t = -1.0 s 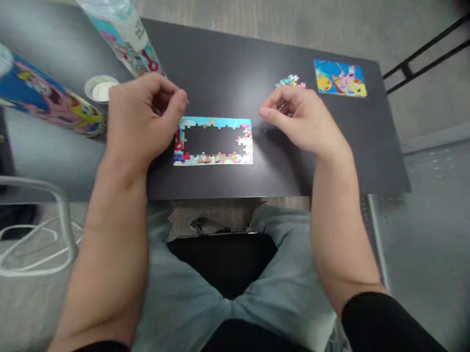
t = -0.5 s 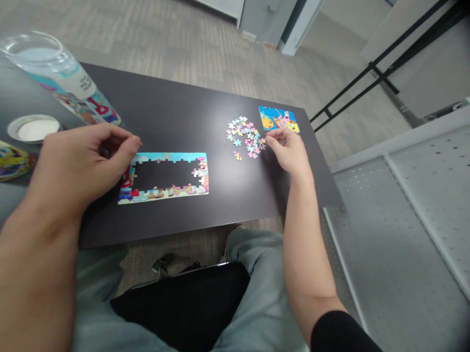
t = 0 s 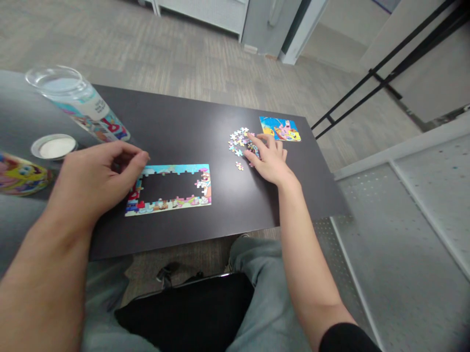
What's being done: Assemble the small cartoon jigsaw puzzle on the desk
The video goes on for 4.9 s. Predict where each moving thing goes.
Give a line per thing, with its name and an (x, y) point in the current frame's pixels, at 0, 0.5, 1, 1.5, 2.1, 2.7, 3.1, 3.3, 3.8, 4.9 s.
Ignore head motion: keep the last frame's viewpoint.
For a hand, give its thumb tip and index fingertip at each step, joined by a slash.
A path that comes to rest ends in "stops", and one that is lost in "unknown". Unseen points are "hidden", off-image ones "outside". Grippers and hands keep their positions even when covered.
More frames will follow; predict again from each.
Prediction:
white patterned puzzle piece: hidden hidden (247, 134) (234, 140) (199, 188) stops
pile of loose puzzle pieces: (245, 146) (238, 145) (234, 153) (234, 153) (234, 153) (234, 153) (234, 153) (234, 153) (234, 153) (240, 148)
left hand: (143, 158)/(143, 159) (146, 159)/(148, 163) (145, 162)/(147, 166) (147, 161)/(149, 163) (149, 159)/(151, 161) (152, 160)/(150, 161) (153, 157)/(150, 160) (151, 158)/(150, 160) (149, 159)/(150, 160) (147, 161)/(148, 163)
right hand: (247, 152)/(246, 136) (239, 151)/(235, 140) (246, 134)/(247, 136) (231, 142)/(238, 138) (195, 193)/(200, 189) (195, 195)/(199, 194) (197, 190)/(203, 188) (203, 190)/(205, 191) (229, 146)/(232, 156) (236, 156)/(237, 150)

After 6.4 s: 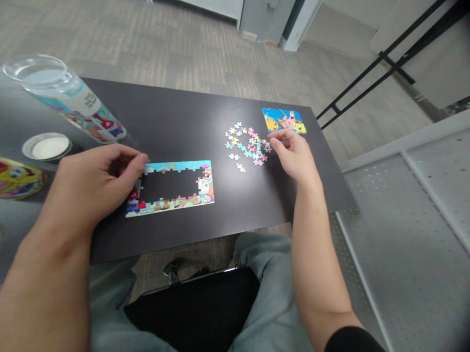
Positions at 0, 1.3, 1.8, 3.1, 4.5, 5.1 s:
turquoise and pink puzzle piece: hidden hidden hidden hidden (248, 151) (197, 171)
pile of loose puzzle pieces: (248, 146) (245, 146) (237, 147) (235, 155) stops
left hand: (143, 159)/(142, 163) (145, 161)/(145, 163) (148, 163)/(150, 166) (147, 160)/(146, 163) (147, 161)/(148, 162) (150, 164)/(154, 167)
right hand: (271, 142)/(267, 140) (255, 146)/(251, 137) (235, 147)/(230, 132) (268, 152)/(263, 146) (246, 155)/(246, 153) (199, 178)/(195, 175)

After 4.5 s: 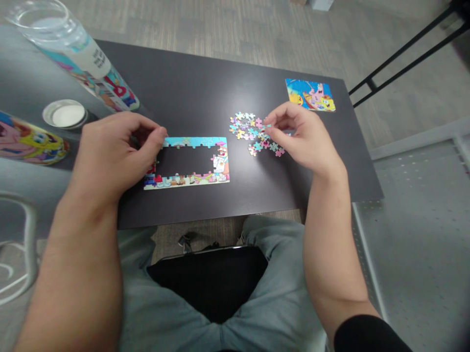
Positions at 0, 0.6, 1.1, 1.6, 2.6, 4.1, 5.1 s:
turquoise and pink puzzle piece: (267, 127) (211, 146) (211, 146) (218, 146) stops
left hand: (160, 132)/(161, 135) (163, 135)/(166, 140) (173, 132)/(166, 139) (225, 168)/(215, 138) (223, 170)/(224, 154) (174, 131)/(175, 137) (179, 131)/(176, 136)
right hand: (264, 131)/(264, 129) (213, 154)/(208, 151) (205, 155)/(211, 150) (208, 151)/(213, 141) (247, 115)/(257, 120) (248, 143)/(256, 137) (273, 158)/(282, 153)

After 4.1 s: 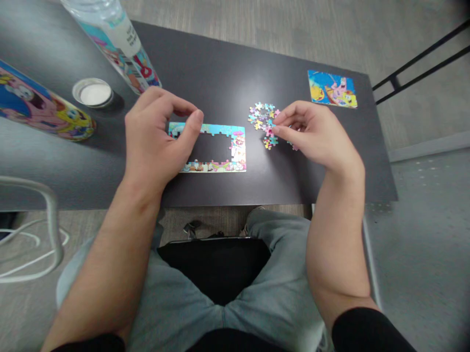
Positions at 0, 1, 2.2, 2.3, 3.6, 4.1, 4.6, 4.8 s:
pink puzzle piece: hidden (294, 145) (232, 147) (230, 145) (230, 152) stops
left hand: (197, 114)/(196, 121) (202, 115)/(197, 120) (232, 151)/(227, 140) (229, 147)/(226, 143) (213, 148)/(215, 149) stops
right hand: (266, 133)/(276, 128) (288, 151)/(298, 146) (231, 144)/(232, 138) (228, 143)/(230, 138) (222, 155)/(226, 141) (222, 151)/(228, 140) (221, 159)/(222, 146) (219, 152)/(229, 143)

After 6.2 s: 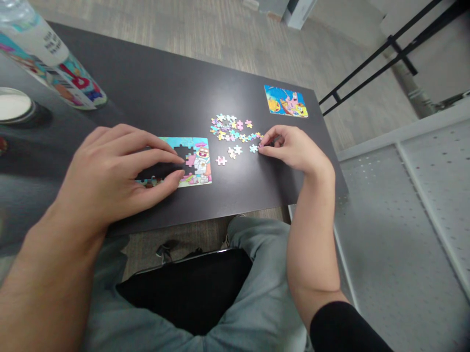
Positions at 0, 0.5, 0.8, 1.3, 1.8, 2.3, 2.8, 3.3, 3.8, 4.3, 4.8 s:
pink puzzle piece: (261, 147) (262, 147) (264, 148) (261, 151) (192, 162) (188, 167) (188, 172) (195, 174) (194, 172) stops
left hand: (180, 174)/(181, 169) (180, 174)/(179, 168) (179, 174)/(178, 167) (180, 171)/(179, 167) (185, 169)/(182, 167) (176, 162)/(185, 163) (184, 169)/(185, 168) (192, 183)/(195, 183) (193, 185)/(190, 182) (194, 189)/(197, 184) (192, 189)/(194, 185)
right hand: (260, 152)/(262, 148) (261, 152)/(266, 145) (263, 153)/(267, 149) (256, 156)/(263, 148) (175, 164)/(200, 159) (179, 176)/(196, 163) (180, 184)/(193, 171) (210, 145)/(224, 144) (243, 132)/(248, 133) (220, 167)/(228, 160) (257, 131)/(256, 129)

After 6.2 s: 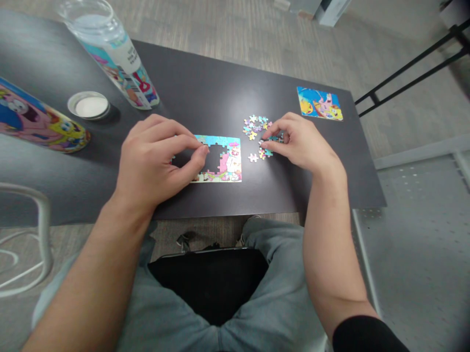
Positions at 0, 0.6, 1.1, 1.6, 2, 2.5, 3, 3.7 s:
pink and blue puzzle piece: (261, 142) (257, 143) (217, 142) (217, 152) stops
left hand: (201, 148)/(203, 155) (200, 148)/(206, 153) (197, 143)/(203, 148) (209, 157)/(213, 154) (212, 155)/(213, 152) (214, 154)/(213, 150) (215, 153)/(217, 148) (208, 149)/(216, 150)
right hand: (263, 146)/(264, 142) (253, 148)/(260, 145) (217, 148)/(217, 146) (220, 143)/(217, 141) (223, 143)/(224, 143) (227, 145)/(221, 142) (227, 144)/(221, 140) (292, 116)/(290, 115)

